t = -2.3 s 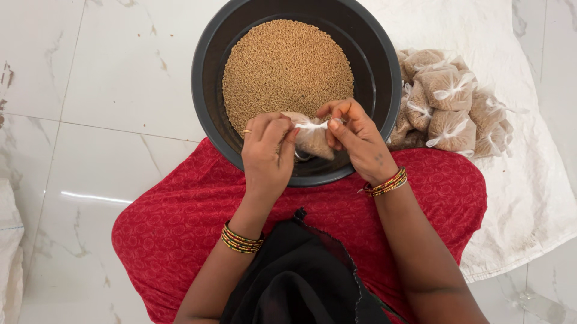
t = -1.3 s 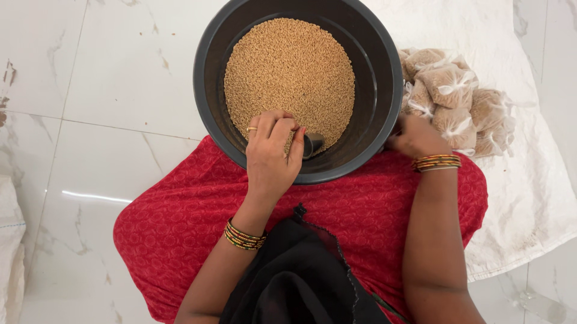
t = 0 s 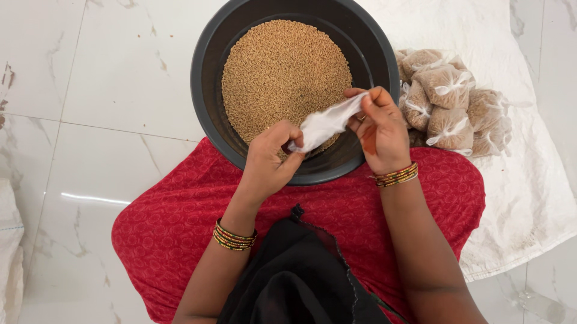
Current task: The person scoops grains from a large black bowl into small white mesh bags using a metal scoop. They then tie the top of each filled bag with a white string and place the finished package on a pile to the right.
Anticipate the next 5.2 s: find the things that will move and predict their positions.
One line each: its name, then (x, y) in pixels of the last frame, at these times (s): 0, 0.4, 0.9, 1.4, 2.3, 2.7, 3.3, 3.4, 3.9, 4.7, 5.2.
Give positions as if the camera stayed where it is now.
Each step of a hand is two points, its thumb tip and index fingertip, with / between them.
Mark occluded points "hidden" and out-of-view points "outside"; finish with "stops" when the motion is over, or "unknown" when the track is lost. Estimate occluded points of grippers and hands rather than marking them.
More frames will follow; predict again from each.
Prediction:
small white mesh bag: (326, 123) (319, 122) (313, 125) (309, 144) (324, 107) (319, 100) (280, 118) (284, 113) (279, 128) (284, 132) (284, 133)
left hand: (302, 150)/(298, 142) (295, 152)/(290, 140) (300, 136)/(284, 111) (295, 135)/(277, 113) (293, 136)/(292, 117) (277, 131)/(258, 82) (295, 138)/(288, 138) (290, 137)/(286, 135) (279, 132)/(275, 121) (269, 131)/(263, 106) (268, 131)/(262, 106)
right hand: (368, 96)/(364, 100) (345, 131)/(356, 95) (318, 132)/(320, 118) (336, 135)/(322, 124) (372, 120)/(364, 68) (378, 107)/(375, 61) (315, 184)/(295, 124) (317, 184)/(296, 124) (319, 140)/(305, 116) (295, 145)/(301, 138) (266, 140)/(252, 134)

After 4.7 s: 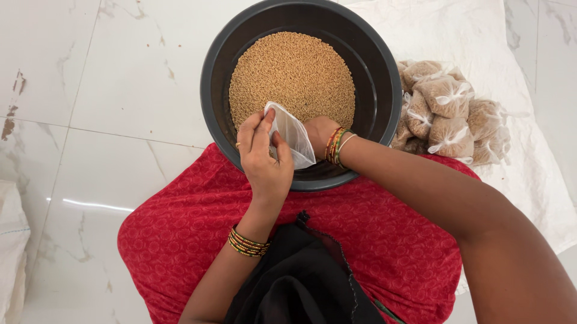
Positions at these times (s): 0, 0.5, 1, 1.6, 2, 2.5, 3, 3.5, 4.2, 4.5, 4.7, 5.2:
small white mesh bag: (289, 137) (290, 137) (292, 136) (306, 166) (297, 148) (301, 143) (303, 133) (299, 132) (300, 132) (289, 126) (274, 116) (284, 123)
small metal scoop cup: hidden hidden (292, 96) (313, 144) (313, 136) (311, 140) (323, 111) (312, 137) (303, 157) (304, 145) (305, 135) (308, 92)
left hand: (275, 135)/(269, 111) (274, 136)/(268, 112) (275, 136)/(271, 111) (295, 148)/(302, 115) (288, 146)/(302, 115) (287, 148)/(297, 116) (287, 143)/(291, 112) (286, 142)/(290, 111) (284, 144)/(288, 114) (276, 137)/(274, 107) (265, 131)/(252, 104) (271, 137)/(261, 102)
right hand: (298, 150)/(304, 143) (269, 145)/(256, 139) (298, 115)/(301, 107) (320, 165)/(327, 129) (309, 155)/(322, 118) (311, 152)/(305, 127) (315, 120)/(324, 81) (307, 148)/(307, 127) (300, 158)/(295, 150) (288, 156)/(281, 139) (286, 140)/(284, 125) (310, 111)/(320, 98)

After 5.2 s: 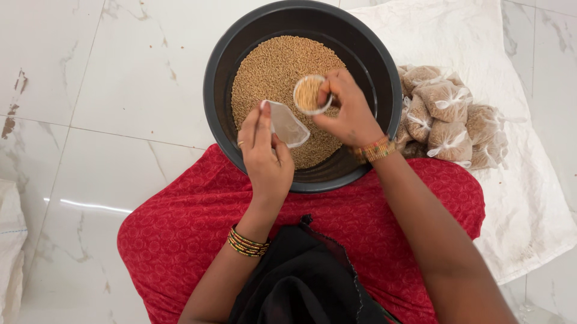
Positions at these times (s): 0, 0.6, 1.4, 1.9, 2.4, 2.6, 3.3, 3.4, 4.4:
small white mesh bag: (286, 125) (294, 133) (296, 131) (300, 141) (295, 149) (293, 145) (335, 143) (335, 144) (326, 148)
small metal scoop cup: (313, 95) (299, 134) (321, 156) stops
left hand: (273, 140)/(264, 105) (282, 141)/(283, 109) (280, 145)/(281, 111) (282, 135)/(283, 125) (277, 132)/(277, 120) (271, 130)/(272, 120) (316, 151)/(309, 145) (317, 148)/(307, 146) (293, 146)/(304, 127)
right hand: (312, 114)/(322, 102) (306, 140)/(294, 123) (315, 153)/(313, 127) (313, 147)/(308, 138) (304, 169)/(315, 164) (306, 160)/(315, 155) (369, 112)/(362, 118) (368, 112)/(362, 118) (354, 132)/(359, 136)

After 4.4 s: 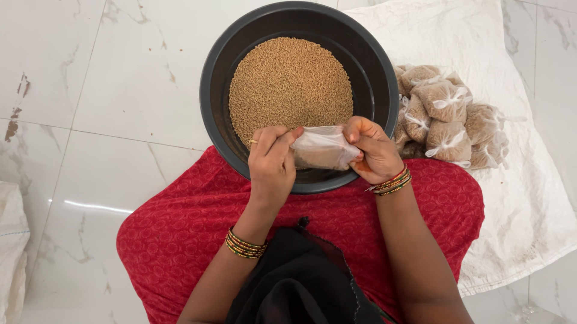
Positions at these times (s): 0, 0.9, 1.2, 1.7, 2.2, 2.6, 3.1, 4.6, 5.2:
small white mesh bag: (322, 148) (311, 141) (322, 141) (311, 159) (306, 157) (300, 161) (311, 158) (306, 146) (336, 140)
left hand: (289, 146)/(299, 128) (289, 138)/(283, 141) (312, 154)/(306, 150) (308, 146)/(306, 142) (302, 139)/(299, 138) (298, 137)/(300, 127) (301, 147)/(301, 138) (299, 145)/(296, 144) (309, 146)/(307, 141)
right hand: (351, 133)/(355, 137) (339, 130)/(340, 133) (343, 122)/(344, 123) (313, 158)/(324, 157) (309, 150)/(317, 149) (304, 150)/(304, 139) (311, 150)/(308, 155) (314, 144)/(311, 141) (375, 115)/(371, 116)

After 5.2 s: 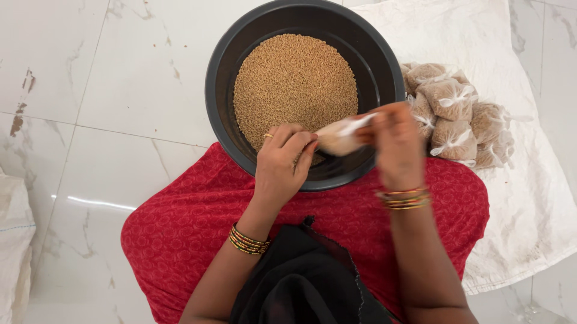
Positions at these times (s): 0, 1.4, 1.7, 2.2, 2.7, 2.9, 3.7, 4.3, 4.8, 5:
small white mesh bag: (341, 137) (483, 115) stops
small white mesh bag: hidden hidden (443, 109) (321, 139) (322, 115) (316, 139) (331, 136) (321, 123) (335, 135) (314, 141)
left hand: (314, 143)/(312, 138) (317, 145)/(313, 137) (318, 145)/(313, 128) (312, 150)/(306, 142) (308, 149)/(296, 159) (304, 155)/(293, 156) (306, 141)/(302, 133) (318, 154)/(306, 151) (300, 144)/(294, 143) (286, 135)/(284, 137)
right hand: (381, 113)/(376, 113) (386, 156)/(390, 147) (443, 118)/(455, 117) (330, 138)/(331, 135) (354, 124)/(367, 94) (326, 150)/(329, 112) (358, 117)/(367, 111) (319, 155)/(326, 134) (353, 129)/(355, 117) (319, 166)/(326, 138)

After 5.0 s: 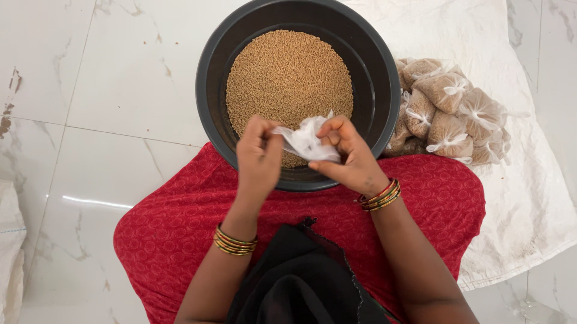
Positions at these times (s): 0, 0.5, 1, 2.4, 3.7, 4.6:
small white mesh bag: (309, 140) (317, 137) (305, 124) (281, 112) (280, 119) (278, 123)
small metal scoop cup: hidden hidden hidden (305, 151) (295, 120) hidden
left hand: (281, 133)/(278, 135) (299, 150)/(290, 144) (287, 141)/(297, 134) (273, 137)/(264, 109) (280, 139)/(268, 108) (273, 138)/(260, 106)
right hand: (314, 164)/(321, 136) (334, 134)/(348, 120) (327, 129)/(316, 108) (280, 128)/(276, 121) (298, 134)/(290, 107) (309, 135)/(310, 130)

